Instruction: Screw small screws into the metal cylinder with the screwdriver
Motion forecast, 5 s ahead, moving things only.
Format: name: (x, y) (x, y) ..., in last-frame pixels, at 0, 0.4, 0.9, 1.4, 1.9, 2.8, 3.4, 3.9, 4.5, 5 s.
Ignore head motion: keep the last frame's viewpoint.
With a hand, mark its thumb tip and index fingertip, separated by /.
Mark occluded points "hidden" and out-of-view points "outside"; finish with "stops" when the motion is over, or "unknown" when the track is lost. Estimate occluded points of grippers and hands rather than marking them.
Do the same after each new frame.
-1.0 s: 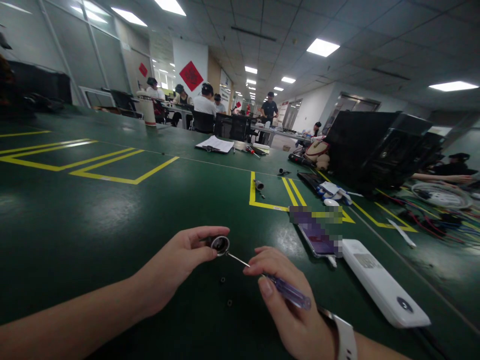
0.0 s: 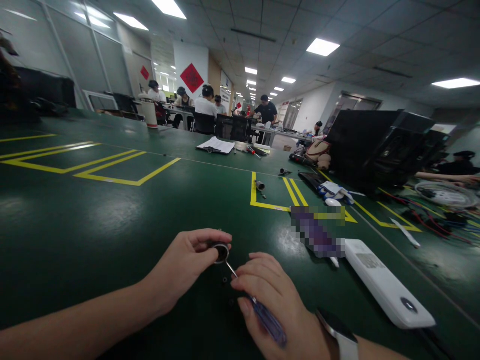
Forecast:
metal cylinder: (221, 253) (217, 248) (218, 248) (219, 247) (220, 249) (221, 251) (217, 240) (217, 239) (223, 248) (225, 256)
purple-handled screwdriver: (255, 303) (273, 266) (254, 291) (245, 301) (244, 304) (248, 302) (262, 261) (257, 291) stops
left hand: (226, 251)/(234, 239) (224, 245)/(230, 236) (225, 245)/(231, 236) (225, 246)/(232, 239) (225, 248)/(232, 239) (228, 247)/(232, 239) (222, 240)/(223, 227) (222, 243)/(222, 229) (228, 248)/(233, 237) (228, 252)/(238, 244)
right hand: (246, 307)/(230, 293) (263, 263)/(251, 270) (246, 296)/(230, 284) (238, 297)/(220, 287) (239, 294)/(221, 285) (240, 294)/(225, 281) (255, 253)/(250, 264) (247, 286)/(241, 296) (246, 289)/(233, 278) (244, 289)/(231, 278)

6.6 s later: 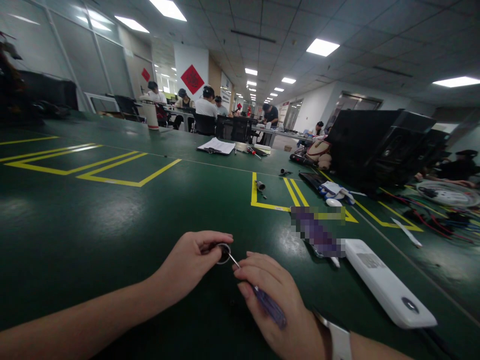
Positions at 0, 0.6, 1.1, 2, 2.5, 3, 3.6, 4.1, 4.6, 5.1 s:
metal cylinder: (223, 253) (221, 242) (222, 244) (227, 249) (225, 251) (220, 237) (208, 206) (203, 209) (206, 219) (206, 218)
purple-handled screwdriver: (257, 290) (271, 263) (266, 275) (256, 292) (251, 302) (257, 283) (250, 222) (229, 224) stops
left hand: (226, 249)/(237, 241) (226, 244)/(230, 230) (226, 245)/(232, 231) (232, 257)/(237, 235) (230, 254)/(235, 239) (228, 243)/(230, 226) (214, 214)/(211, 205) (217, 212)/(207, 214) (212, 217)/(209, 222) (212, 216)/(210, 220)
right hand: (248, 290)/(235, 278) (261, 251)/(262, 268) (251, 264)/(255, 290) (246, 294)/(238, 291) (243, 303)/(230, 301) (249, 287)/(241, 281) (235, 220)/(234, 220) (225, 221)/(215, 222) stops

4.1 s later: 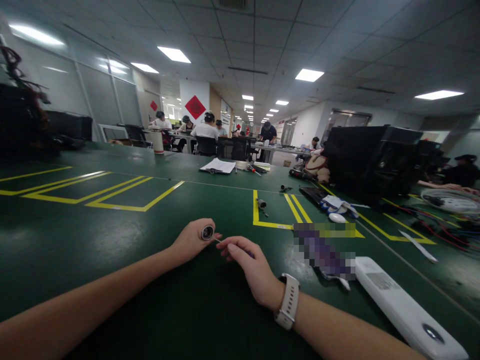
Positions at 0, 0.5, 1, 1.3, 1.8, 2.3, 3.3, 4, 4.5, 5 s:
metal cylinder: (207, 232) (210, 242) stops
left hand: (221, 235)/(211, 238) (215, 240)/(213, 245) (216, 239)/(213, 244) (218, 241)/(213, 245) (215, 243)/(214, 247) (214, 243)/(214, 246) (214, 244)/(214, 247) (219, 243)/(214, 245) stops
right hand: (228, 245)/(219, 246) (229, 246)/(219, 250) (230, 247)/(220, 249) (236, 242)/(225, 245) (235, 245)/(224, 249) (231, 248)/(222, 249) (239, 246)/(229, 254) (239, 245)/(230, 255) (226, 253)/(218, 251) (226, 254)/(216, 256)

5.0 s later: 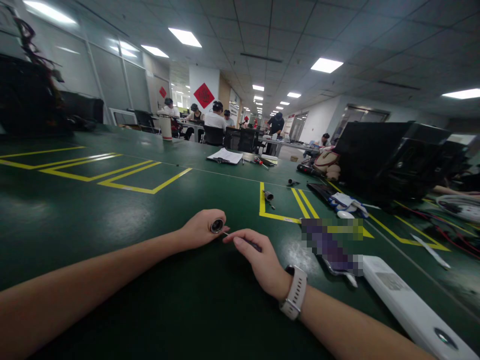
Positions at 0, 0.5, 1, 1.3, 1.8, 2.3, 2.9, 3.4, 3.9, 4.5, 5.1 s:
right hand: (235, 239)/(225, 240) (237, 237)/(225, 238) (238, 235)/(229, 237) (243, 230)/(234, 232) (242, 232)/(233, 235) (244, 231)/(236, 235) (245, 234)/(236, 241) (237, 237)/(228, 241) (229, 245)/(220, 241) (236, 236)/(226, 238) (240, 235)/(229, 237)

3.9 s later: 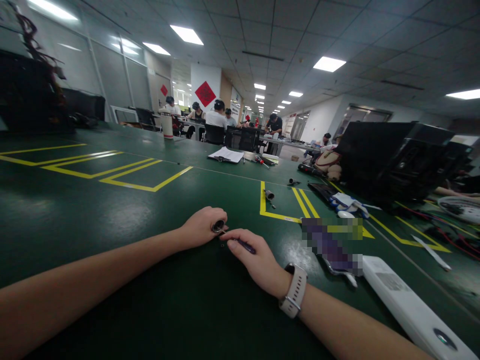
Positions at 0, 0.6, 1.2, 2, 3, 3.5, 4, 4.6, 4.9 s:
purple-handled screwdriver: (240, 242) (244, 238) (241, 234) (245, 238) (240, 233) (241, 232) (242, 231) (242, 234) (243, 235)
right hand: (230, 243)/(221, 240) (237, 235)/(227, 237) (240, 233)/(230, 236) (236, 236)/(226, 236) (244, 228)/(234, 233) (243, 230)/(234, 233) (245, 229)/(238, 234) (244, 231)/(236, 237) (245, 232)/(238, 240)

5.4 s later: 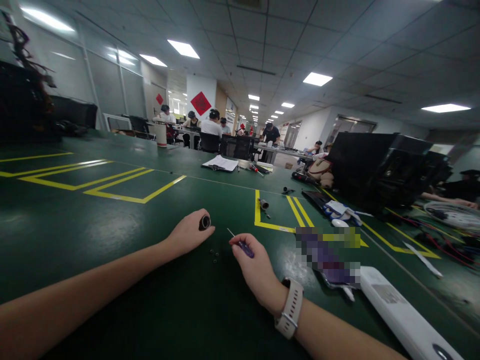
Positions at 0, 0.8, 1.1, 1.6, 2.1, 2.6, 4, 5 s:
metal cylinder: (205, 223) (198, 222) (199, 244) (216, 243) (222, 254) (228, 263) (232, 290) (229, 284)
purple-handled screwdriver: (241, 244) (210, 310) (244, 326) (248, 315) (263, 254) (289, 274) (280, 359) (289, 286)
left hand: (215, 226)/(209, 225) (218, 225)/(212, 226) (218, 253)/(216, 245) (235, 241)/(238, 248) unknown
right hand: (233, 248)/(231, 243) (231, 348)/(200, 352) outside/(230, 355) (244, 325)/(220, 325) (252, 255)/(244, 251) (276, 251)/(285, 281) (250, 347)/(247, 358) (272, 270)/(266, 297)

